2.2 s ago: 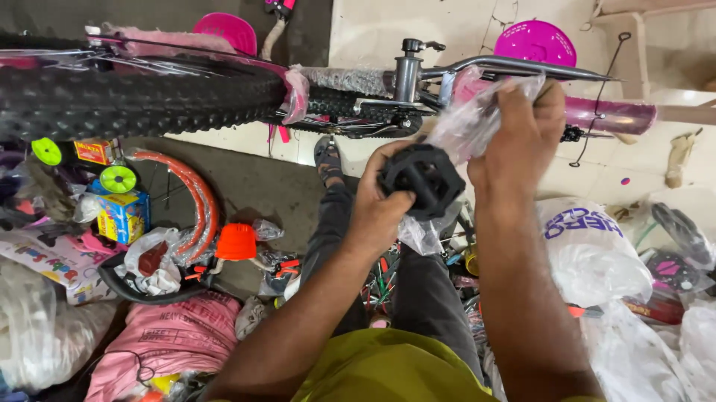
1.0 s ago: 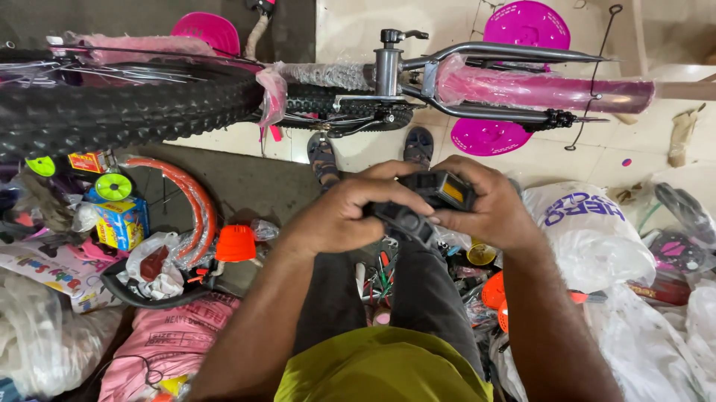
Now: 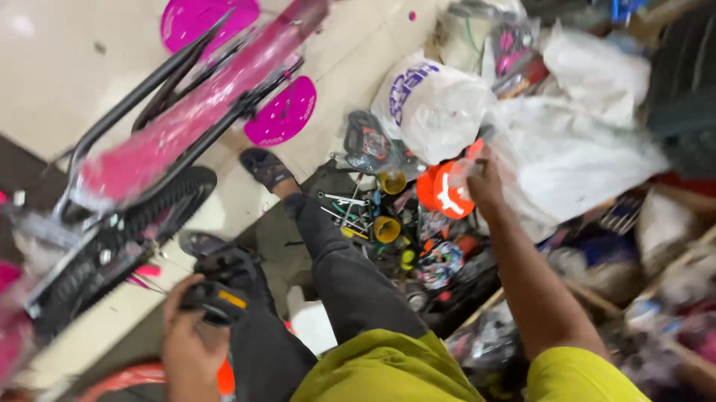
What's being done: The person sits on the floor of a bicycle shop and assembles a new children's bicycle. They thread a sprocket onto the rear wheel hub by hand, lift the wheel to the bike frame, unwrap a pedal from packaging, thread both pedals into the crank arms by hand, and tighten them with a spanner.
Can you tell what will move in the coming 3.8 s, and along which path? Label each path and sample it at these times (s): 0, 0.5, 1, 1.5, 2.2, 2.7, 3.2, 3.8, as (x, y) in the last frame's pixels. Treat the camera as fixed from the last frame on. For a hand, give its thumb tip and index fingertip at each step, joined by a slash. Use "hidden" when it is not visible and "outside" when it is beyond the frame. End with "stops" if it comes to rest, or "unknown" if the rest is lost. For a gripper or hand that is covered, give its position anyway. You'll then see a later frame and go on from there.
black pedal with amber reflector: (215, 301) (288, 240) (289, 241) (271, 264) (145, 376) (153, 369) (193, 336) outside
black pedal with amber reflector: (229, 271) (304, 215) (302, 219) (282, 234) (144, 340) (157, 328) (167, 326) outside
clear plastic wrapper: (492, 168) (494, 124) hidden hidden hidden hidden hidden hidden
black crankset with arms and chainring: (104, 250) (104, 250) (104, 250) (104, 250) (91, 270) (100, 257) (81, 272) hidden
left hand: (201, 310)/(198, 276) (276, 237)/(285, 212) (277, 239)/(281, 216) (260, 267)/(259, 241) (130, 383)/(122, 352) (131, 364)/(131, 337) (173, 329)/(192, 297) outside
right hand: (471, 177)/(473, 162) (480, 132)/(489, 124) (469, 137)/(481, 121) (368, 160)/(366, 146) (126, 295)/(103, 276) (138, 263)/(131, 253) (191, 326)/(136, 322) outside

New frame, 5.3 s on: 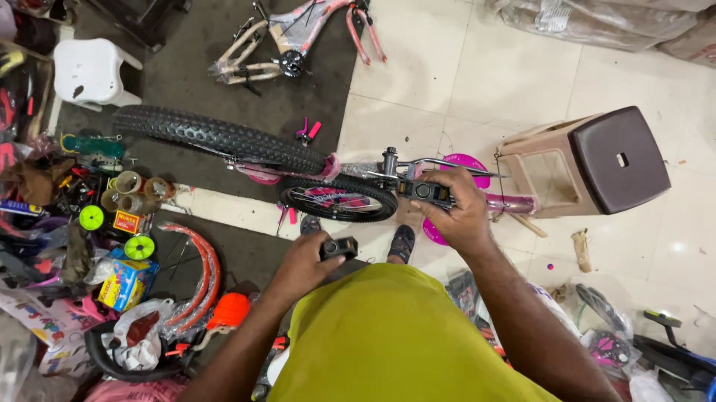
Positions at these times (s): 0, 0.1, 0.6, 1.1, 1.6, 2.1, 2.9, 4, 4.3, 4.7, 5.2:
black pedal with amber reflector: (339, 248) (336, 235) (358, 181) (376, 174) (377, 180) (377, 193) (391, 217) (364, 192) (375, 196) (382, 192) (384, 224)
black pedal with amber reflector: (425, 192) (425, 189) (433, 214) (429, 233) (427, 232) (419, 227) (408, 233) (417, 219) (421, 225) (419, 228) (403, 221)
left hand: (342, 259)/(328, 248) (340, 247)/(330, 232) (357, 195)/(362, 167) (380, 186)/(381, 161) (379, 194)/(381, 167) (382, 205)/(382, 179) (395, 248)/(400, 226) (375, 205)/(366, 177) (387, 208)/(385, 181) (388, 222)/(392, 178) (391, 231)/(396, 213)
right hand: (412, 202)/(427, 181) (413, 201)/(429, 180) (425, 229)/(432, 204) (420, 247)/(427, 224) (420, 245)/(426, 221) (416, 243)/(419, 217) (408, 249)/(414, 219) (424, 233)/(426, 209) (431, 240)/(430, 216) (420, 242)/(426, 217) (419, 218)/(401, 207)

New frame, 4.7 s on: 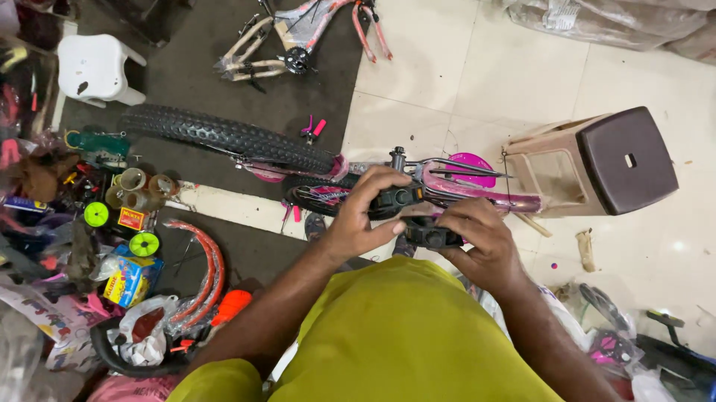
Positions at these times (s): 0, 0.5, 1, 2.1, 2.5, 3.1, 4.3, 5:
black pedal with amber reflector: (396, 198) (393, 230) (379, 226) (389, 224) stops
black pedal with amber reflector: (432, 233) (413, 225) (421, 255) (400, 248) stops
left hand: (402, 228)/(407, 184) (401, 235)/(405, 216) (381, 224)/(382, 215) (389, 208)/(393, 205) (393, 200)/(392, 202) stops
right hand: (433, 248)/(440, 223) (429, 222)/(411, 210) (416, 233)/(410, 233) (397, 225)/(394, 222) stops

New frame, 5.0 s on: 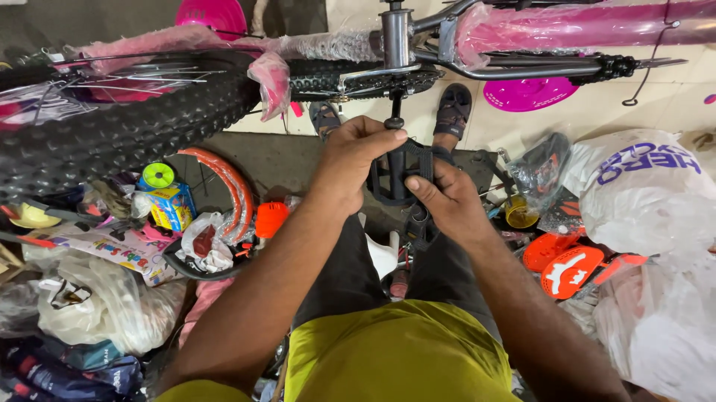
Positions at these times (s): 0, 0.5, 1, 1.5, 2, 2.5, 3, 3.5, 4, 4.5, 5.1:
black pedal with amber reflector: (398, 173) (399, 172) (395, 172) (360, 129) (402, 122) (395, 131) stops
black pedal with amber reflector: (418, 224) (420, 222) (432, 218) (465, 222) (470, 220) (375, 170) outside outside outside outside outside
black crankset with arms and chainring: (396, 102) (396, 102) (394, 101) (378, 93) (404, 91) stops
left hand: (399, 135)/(389, 140) (404, 132)/(386, 134) (398, 166)/(386, 153) (363, 123)/(345, 119) (406, 121)/(390, 116) (379, 164)/(404, 164) outside outside (400, 4)/(417, 7) outside outside
right hand: (411, 181)/(402, 170) (410, 181)/(403, 170) (437, 175)/(425, 171) (474, 181)/(458, 187) (482, 174)/(467, 181) (383, 186)/(385, 176) outside outside outside outside outside

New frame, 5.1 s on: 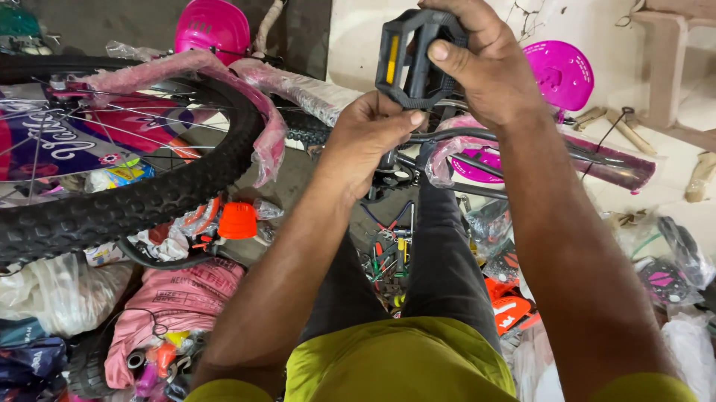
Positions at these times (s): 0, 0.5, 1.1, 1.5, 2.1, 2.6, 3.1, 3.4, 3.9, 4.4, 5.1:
black pedal with amber reflector: (418, 59) (427, 62) (437, 67) (429, 69) (410, 108) hidden hidden hidden hidden hidden hidden
left hand: (419, 116)/(400, 115) (415, 120)/(410, 126) (419, 112)/(404, 114) (425, 111)/(399, 113) (423, 111)/(393, 117) (324, 207)/(324, 181) (287, 238)/(290, 225) (296, 248)/(303, 237) (303, 255)/(311, 245) (288, 238)/(295, 229) (302, 256)/(308, 247)
right hand: (433, 52)/(431, 10) (434, 50)/(433, 11) (433, 47)/(437, 0) (427, 48)/(432, 4) (481, 143)/(480, 106) (433, 293)/(436, 285) (334, 323)/(335, 322) (358, 294)/(359, 290) (359, 260)/(359, 262) (375, 242)/(382, 250) (353, 274)/(350, 272)

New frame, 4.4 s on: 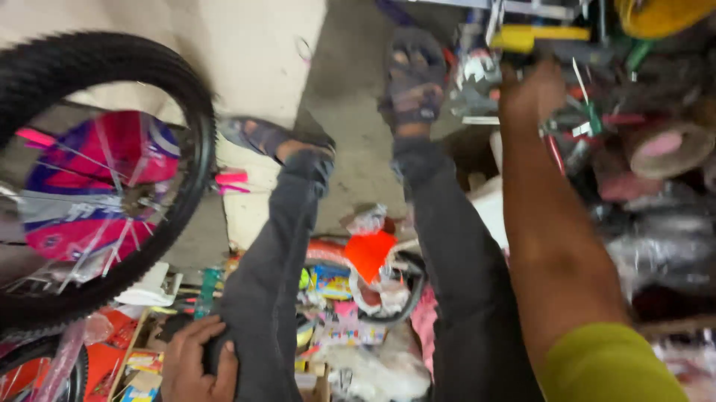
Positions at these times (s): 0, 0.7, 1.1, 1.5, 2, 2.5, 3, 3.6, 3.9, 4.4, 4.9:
long black spanner: hidden (535, 143) (434, 184) outside hidden hidden hidden hidden hidden hidden outside
left hand: (227, 343)/(218, 326) (227, 370)/(207, 358) (126, 308)/(120, 289) outside outside outside outside outside outside outside outside
right hand: (504, 79)/(537, 67) (535, 161)/(531, 161) (500, 289)/(505, 277) unknown

